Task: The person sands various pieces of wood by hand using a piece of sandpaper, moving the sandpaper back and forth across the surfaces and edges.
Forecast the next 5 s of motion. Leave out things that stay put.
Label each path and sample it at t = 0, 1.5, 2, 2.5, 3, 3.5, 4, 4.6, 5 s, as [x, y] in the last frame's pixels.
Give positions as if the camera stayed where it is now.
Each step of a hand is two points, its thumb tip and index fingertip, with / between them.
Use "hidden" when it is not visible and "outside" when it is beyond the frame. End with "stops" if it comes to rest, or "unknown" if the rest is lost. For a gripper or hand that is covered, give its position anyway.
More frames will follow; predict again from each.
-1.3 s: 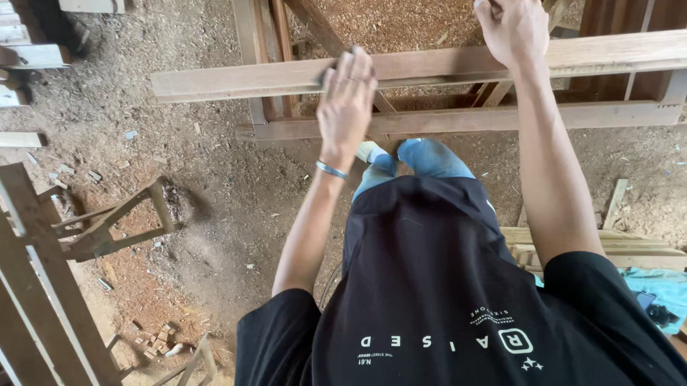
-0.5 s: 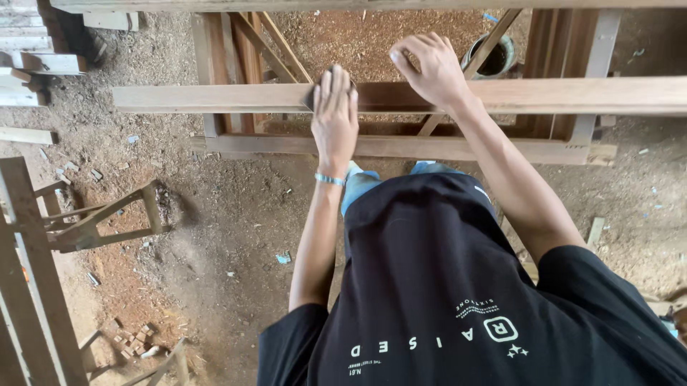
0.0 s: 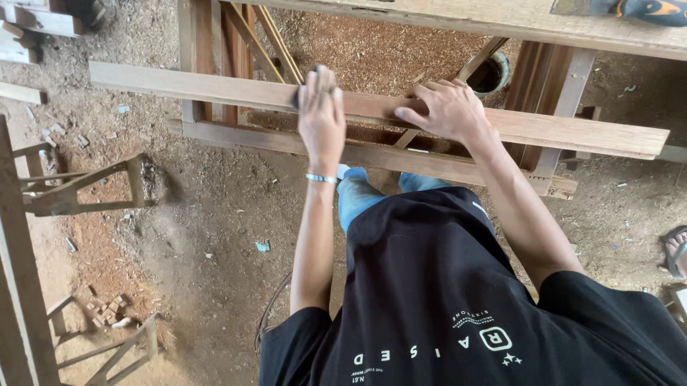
dark piece of sandpaper: [315, 90] [319, 92] [306, 99] [295, 98] [314, 96] [326, 91] [308, 90] [303, 72] [255, 83]
left hand: [335, 91]/[328, 71] [348, 93]/[339, 74] [333, 96]/[322, 76] [323, 93]/[308, 75] [339, 94]/[331, 77] [351, 93]/[342, 75] [336, 86]/[327, 70] [327, 69]/[322, 62] [289, 82]/[279, 64]
right hand: [399, 111]/[418, 93] [403, 117]/[422, 86] [405, 118]/[424, 86] [405, 115]/[422, 85] [403, 115]/[421, 84] [402, 113]/[422, 84] [400, 114]/[419, 85] [389, 113]/[405, 81] [381, 111]/[401, 81]

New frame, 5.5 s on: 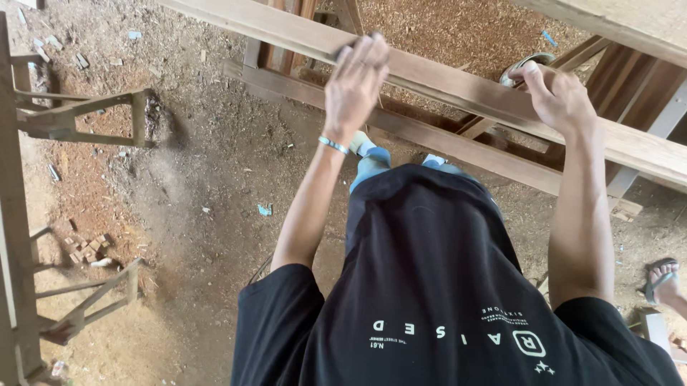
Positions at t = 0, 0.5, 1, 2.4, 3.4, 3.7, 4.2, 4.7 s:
dark piece of sandpaper: [357, 51] [327, 47] [307, 44] [389, 59] [411, 102] [537, 63] [502, 83] [483, 73]
left hand: [388, 67]/[390, 44] [357, 63]/[356, 42] [325, 60]/[333, 40] [415, 77]/[416, 49] [405, 95]/[398, 92] [386, 74]/[384, 64] [398, 100]/[394, 62] [430, 14]/[424, 1]
right hand: [526, 62]/[510, 71] [465, 51]/[467, 75] [482, 51]/[479, 71] [501, 38]/[472, 46] [422, 92]/[411, 88] [521, 64]/[530, 38] [465, 90]/[488, 60] [450, 83]/[475, 50]

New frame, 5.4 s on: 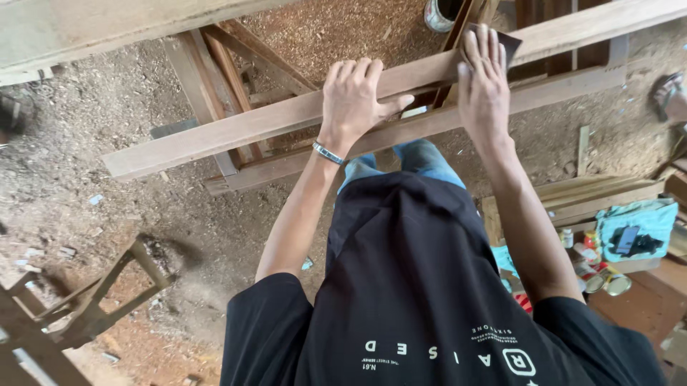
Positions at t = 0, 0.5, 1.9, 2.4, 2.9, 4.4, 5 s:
dark piece of sandpaper: [491, 49] [534, 35] [456, 83] [439, 105] [421, 104] [453, 81] [448, 91]
left hand: [413, 100]/[376, 68] [398, 102]/[368, 68] [339, 55]/[348, 72] [330, 62]/[327, 96] [322, 65]/[322, 93] [317, 56]/[318, 91] [315, 55]/[318, 90]
right hand: [463, 67]/[469, 37] [504, 46]/[511, 16] [437, 100]/[439, 72] [423, 127]/[417, 101] [406, 128]/[397, 104] [429, 108]/[428, 76] [429, 115]/[426, 85]

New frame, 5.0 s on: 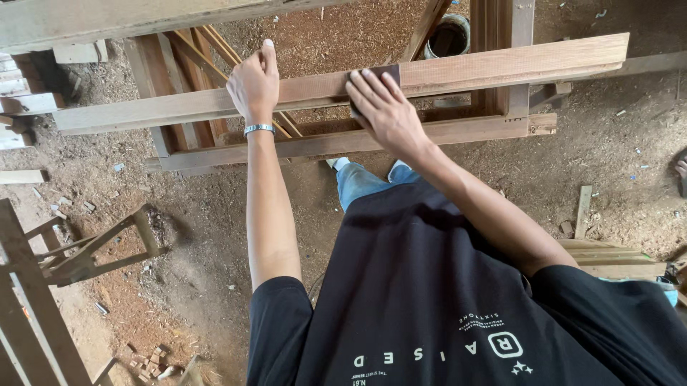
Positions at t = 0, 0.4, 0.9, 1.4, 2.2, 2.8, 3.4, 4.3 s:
dark piece of sandpaper: [376, 88] [377, 83] [419, 69] [361, 83] [368, 64] [440, 74] [458, 65] [373, 85]
left hand: [268, 43]/[270, 77] [266, 40]/[268, 75] [292, 34]/[297, 37] [277, 48]/[276, 56] [277, 44]/[276, 49] [266, 48]/[266, 58] [265, 51]/[261, 61] [244, 50]/[257, 69]
right hand: [358, 108]/[354, 79] [366, 111]/[358, 80] [388, 80]/[385, 53] [341, 98]/[340, 71] [358, 80]/[359, 57] [432, 86]/[424, 64] [431, 79]/[435, 59] [360, 105]/[351, 86]

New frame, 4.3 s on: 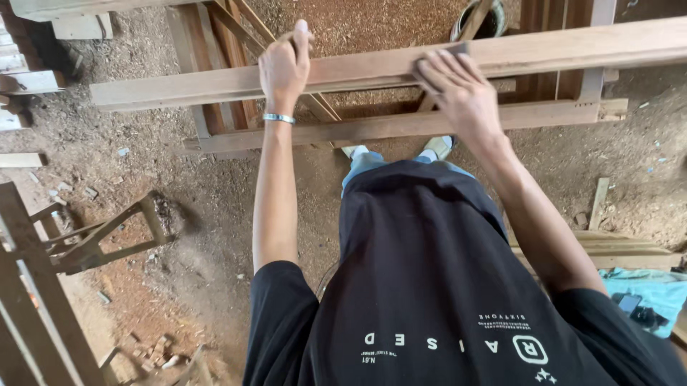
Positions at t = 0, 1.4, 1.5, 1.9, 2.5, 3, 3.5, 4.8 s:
dark piece of sandpaper: [442, 64] [404, 53] [410, 64] [480, 39] [508, 52] [562, 48] [561, 51] [628, 37]
left hand: [304, 27]/[312, 47] [337, 26]/[339, 39] [337, 27]/[339, 39] [329, 33]/[332, 54] [476, 87]/[467, 32] [478, 82]/[465, 39] [483, 82]/[461, 41] [485, 81]/[456, 45]
right hand: [426, 86]/[419, 65] [404, 78]/[392, 54] [403, 81]/[395, 60] [465, 54]/[468, 32] [503, 67]/[505, 47] [545, 60]/[557, 39] [547, 64]/[553, 44] [622, 32]/[630, 25]

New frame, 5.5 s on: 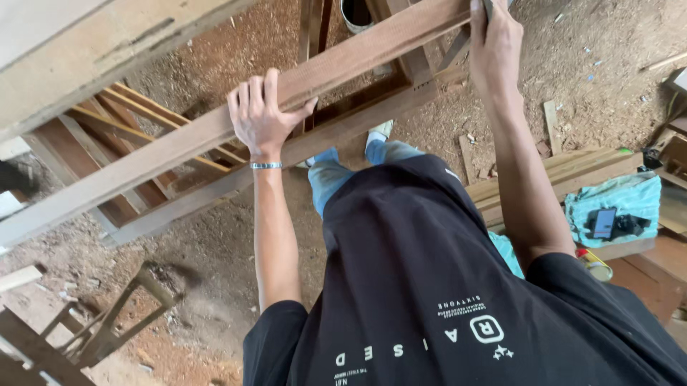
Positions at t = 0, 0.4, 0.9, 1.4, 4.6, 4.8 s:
dark piece of sandpaper: [488, 9] [497, 6] [481, 0] hidden [433, 56] [424, 50]
left hand: [318, 100]/[272, 79] [310, 101]/[264, 83] [307, 100]/[265, 80] [300, 90]/[260, 61] [388, 75]/[351, 52] [382, 77]/[351, 51]
right hand: [484, 3]/outside outside/[476, 10] [468, 3]/outside [454, 5]/[459, 3] [441, 66]/[436, 35] [424, 57]/[424, 38]

